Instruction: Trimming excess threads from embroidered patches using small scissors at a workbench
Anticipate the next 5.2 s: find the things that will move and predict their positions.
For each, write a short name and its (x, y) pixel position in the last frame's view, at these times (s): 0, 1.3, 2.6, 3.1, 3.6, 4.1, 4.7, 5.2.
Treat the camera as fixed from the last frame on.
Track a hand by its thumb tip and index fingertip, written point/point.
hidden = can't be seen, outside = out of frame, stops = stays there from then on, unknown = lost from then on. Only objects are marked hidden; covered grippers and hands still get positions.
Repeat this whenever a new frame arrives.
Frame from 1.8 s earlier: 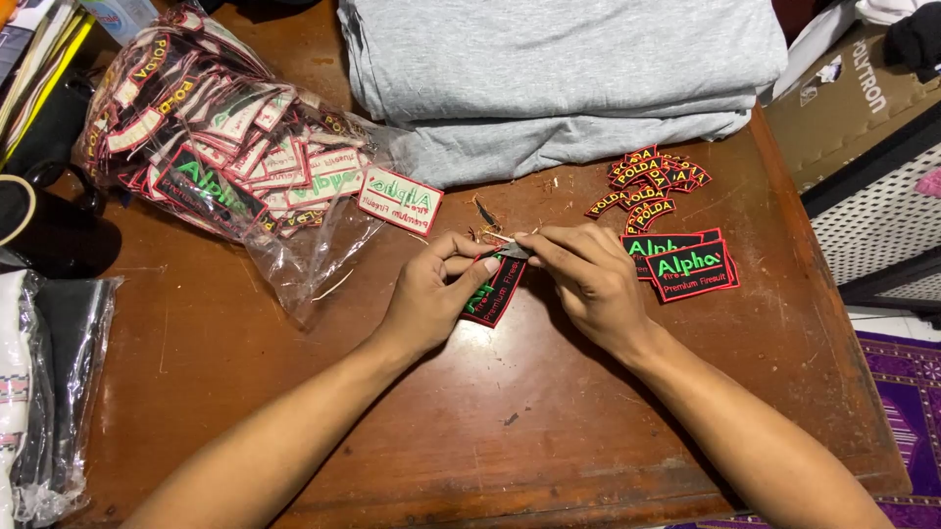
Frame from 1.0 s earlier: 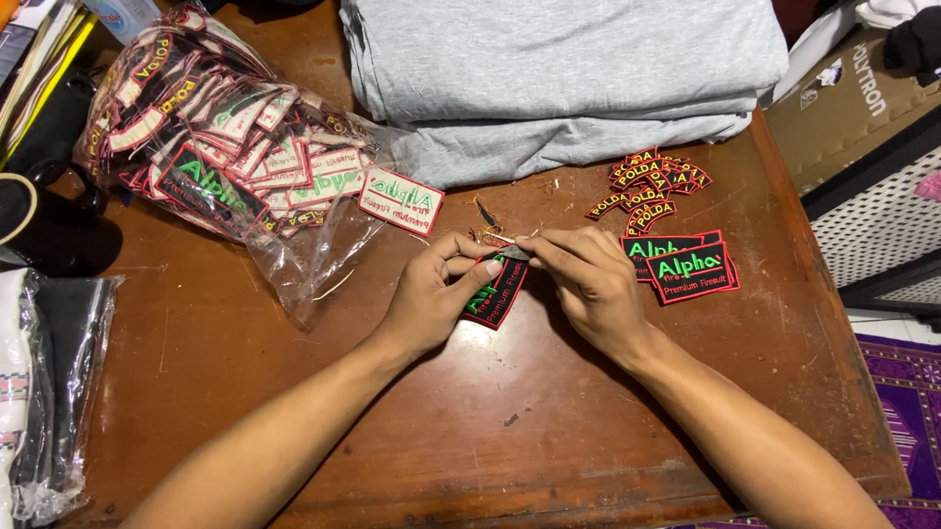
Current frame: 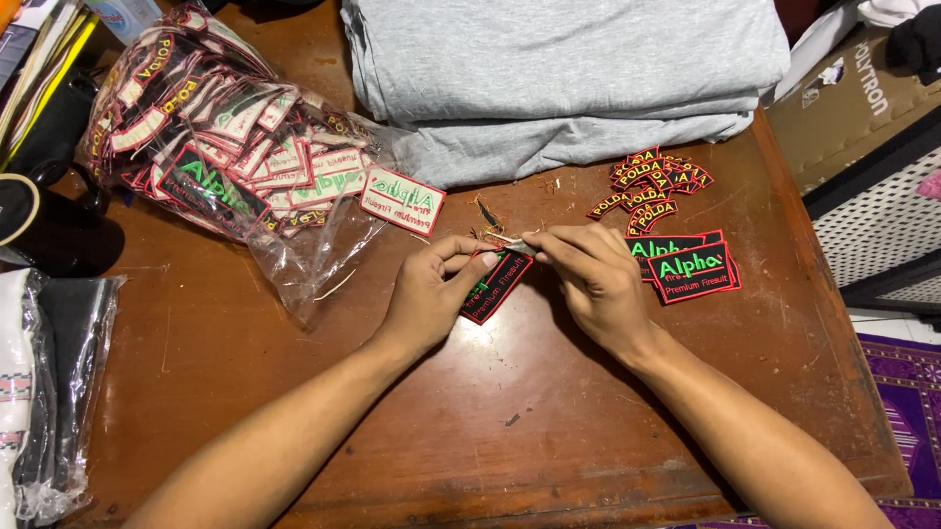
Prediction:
black Alpha patch with red border: (494, 285) (489, 293) (486, 294) (489, 290) (490, 287) (496, 307) (514, 256) (511, 256)
small thread snips with yellow handle: (531, 248) (533, 260) (532, 261) (538, 252) (551, 240) (552, 282) (590, 258) (589, 263)
left hand: (493, 260)/(499, 251) (491, 259)/(499, 258) (492, 256)/(501, 260) (494, 257)/(505, 259) (489, 252)/(500, 227) (497, 268)/(509, 227) (477, 257)/(481, 211) (473, 259)/(488, 218)
right hand: (541, 254)/(529, 240) (536, 261)/(521, 248) (535, 265)/(519, 251) (540, 255)/(527, 244) (554, 244)/(541, 215) (516, 292)/(508, 262) (556, 243)/(548, 236) (551, 248)/(544, 232)

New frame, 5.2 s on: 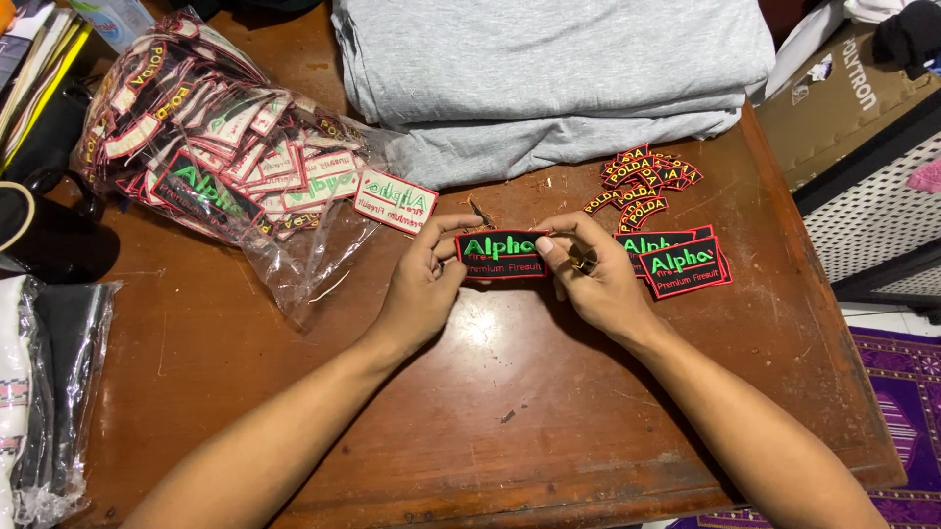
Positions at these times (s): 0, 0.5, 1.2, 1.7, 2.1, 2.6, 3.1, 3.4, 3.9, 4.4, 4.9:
black Alpha patch with red border: (503, 254) (500, 253) (498, 250) (518, 235) (595, 224) (681, 256) stops
black Alpha patch with red border and white backing: (396, 203) (396, 203) (396, 203) (396, 203) (396, 207) (392, 207) (449, 228) (450, 235) (487, 260) (511, 305) (494, 278)
small thread snips with yellow handle: (579, 260) (575, 259) (565, 265) (584, 253) (671, 218) (751, 224) (751, 212) (723, 196) (603, 259) (576, 274) (580, 275)
left hand: (465, 258)/(479, 217) (478, 260)/(483, 220) (481, 265)/(477, 217) (447, 255)/(455, 208) (394, 226)/(414, 194) (399, 231)/(397, 188) (430, 237)/(463, 236) (440, 250)/(458, 241) (489, 261)/(470, 222) (513, 290)/(506, 221) (503, 267)/(503, 243)
right hand: (542, 246)/(535, 230) (539, 247)/(534, 233) (509, 262)/(514, 264) (529, 244)/(529, 237) (628, 210)/(626, 211) (701, 235)/(721, 260) (718, 223)/(731, 241) (685, 187)/(698, 217) (559, 255)/(554, 258) (539, 283)/(540, 271) (531, 280)/(531, 280)

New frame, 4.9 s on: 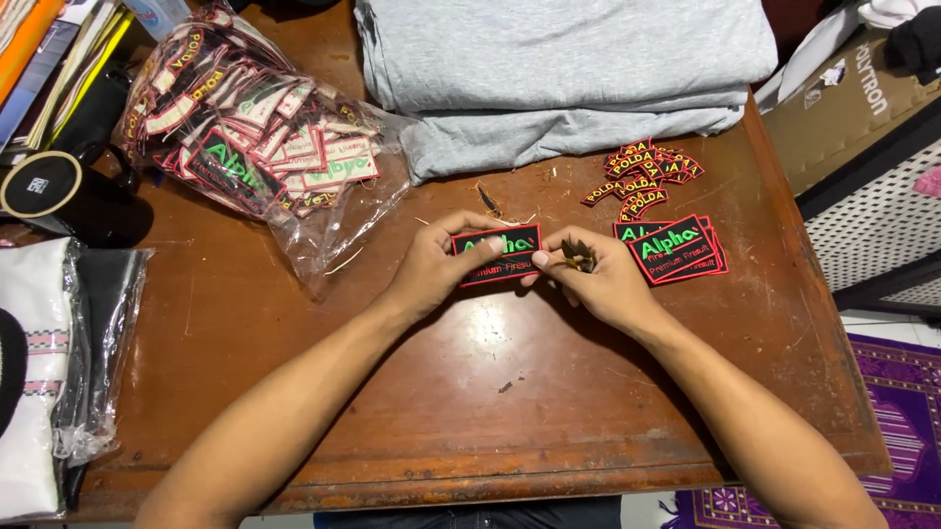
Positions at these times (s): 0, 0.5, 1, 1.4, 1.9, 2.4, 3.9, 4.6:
small thread snips with yellow handle: (578, 256) (584, 234) (564, 238) (563, 237) (557, 242) stops
left hand: (506, 245)/(506, 224) (499, 244)/(499, 237) (498, 241)/(505, 232) (497, 240)/(502, 230) (496, 240)/(503, 230) (499, 244)/(504, 236) (497, 243)/(502, 233) (502, 253)/(491, 243)
right hand: (531, 259)/(532, 259) (550, 243)/(571, 196) (558, 251)/(549, 214) (558, 248)/(550, 218) (551, 251)/(543, 226) (548, 253)/(539, 227) (550, 250)/(549, 238) (548, 254)/(543, 241)

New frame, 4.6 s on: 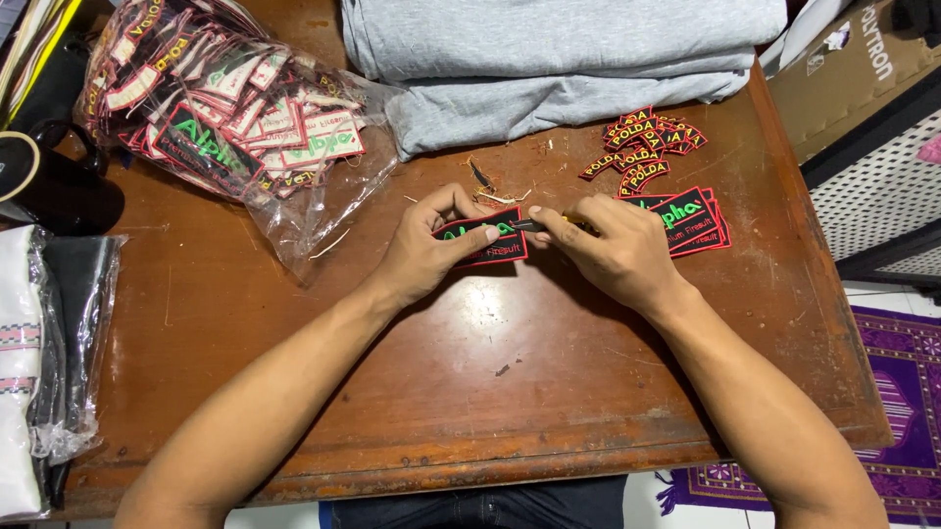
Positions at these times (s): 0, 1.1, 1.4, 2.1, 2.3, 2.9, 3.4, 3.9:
black Alpha patch with red border and white backing: (482, 240) (471, 229) (472, 237) (486, 256) (486, 250) (514, 256) (521, 268) (520, 271)
small thread snips with yellow handle: (548, 223) (542, 242) (543, 238) (552, 221) (543, 231) stops
left hand: (496, 231)/(485, 221) (488, 213)/(479, 166) (479, 215)/(485, 178) (480, 210)/(470, 189) (476, 203)/(469, 181) (492, 222)/(503, 204) (499, 239)/(509, 227) (502, 243)/(513, 232)

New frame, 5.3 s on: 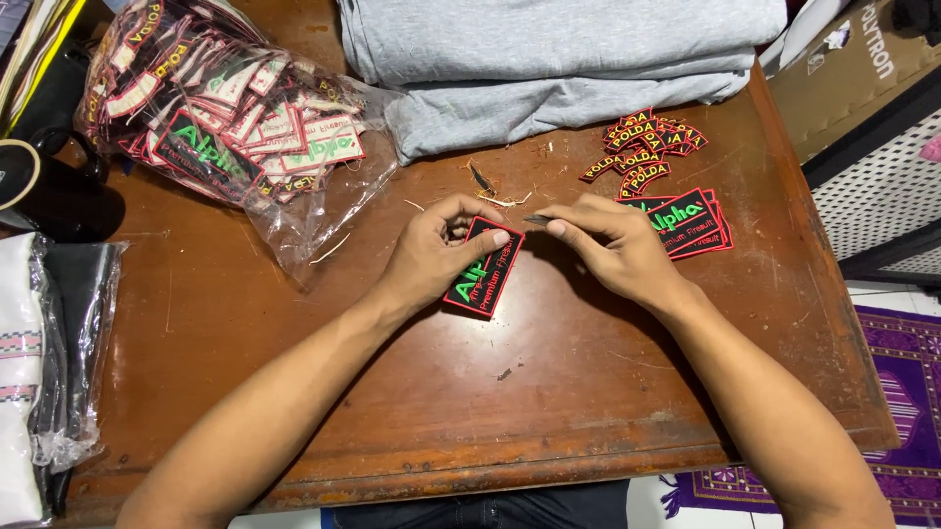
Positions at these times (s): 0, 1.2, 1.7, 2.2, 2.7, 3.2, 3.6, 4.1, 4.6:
black Alpha patch with red border and white backing: (484, 266) (483, 267) (484, 267) (488, 265) (485, 264) (487, 263) (492, 259) (499, 262) (506, 256)
left hand: (506, 237)/(502, 213) (508, 235)/(503, 218) (507, 238)/(504, 221) (502, 228)/(498, 211) (500, 226)/(495, 210) (500, 229)/(497, 213) (488, 219)/(481, 207) (490, 222)/(484, 209) (491, 225)/(493, 185)

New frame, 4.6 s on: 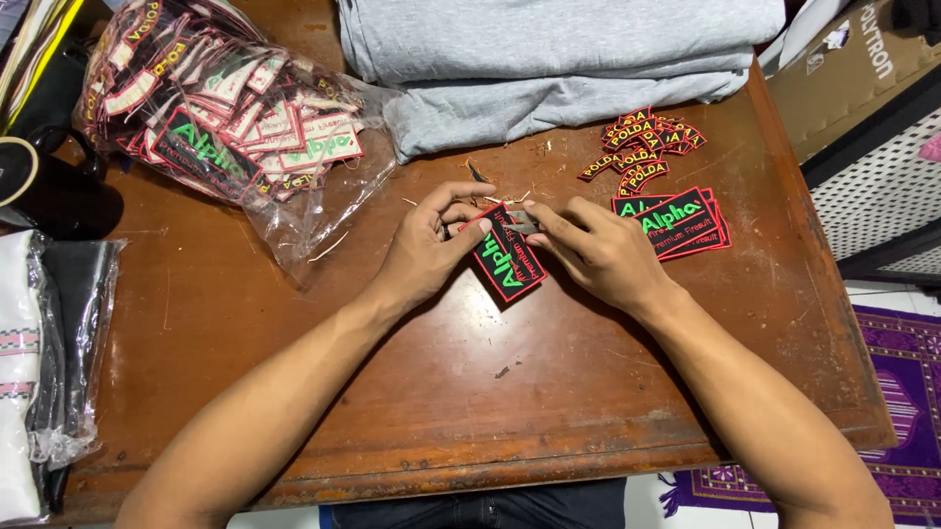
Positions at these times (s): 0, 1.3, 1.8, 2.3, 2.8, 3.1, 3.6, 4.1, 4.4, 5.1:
black Alpha patch with red border and white backing: (504, 256) (513, 250) (511, 242) (506, 238) (508, 221) (474, 195) (492, 216) (486, 213) (489, 214) (491, 220)
small thread snips with yellow handle: (540, 223) (583, 178) (564, 200) (564, 202) (570, 199) (568, 201) (536, 225) (537, 212) (531, 217) (532, 230)
left hand: (489, 224)/(491, 185) (490, 227)/(495, 196) (480, 222)/(491, 182) (478, 216)/(480, 190) (475, 215)/(466, 200) (473, 219)/(454, 146) (474, 207)/(473, 184) (484, 222)/(477, 176) (485, 224)/(484, 181) (486, 225)/(491, 184)
right hand: (538, 234)/(529, 210) (595, 187)/(578, 193) (554, 210)/(550, 183) (554, 211)/(549, 180) (559, 210)/(559, 178) (557, 210)/(558, 176) (533, 236)/(529, 208) (542, 225)/(533, 204) (542, 225)/(532, 205) (538, 237)/(528, 221)

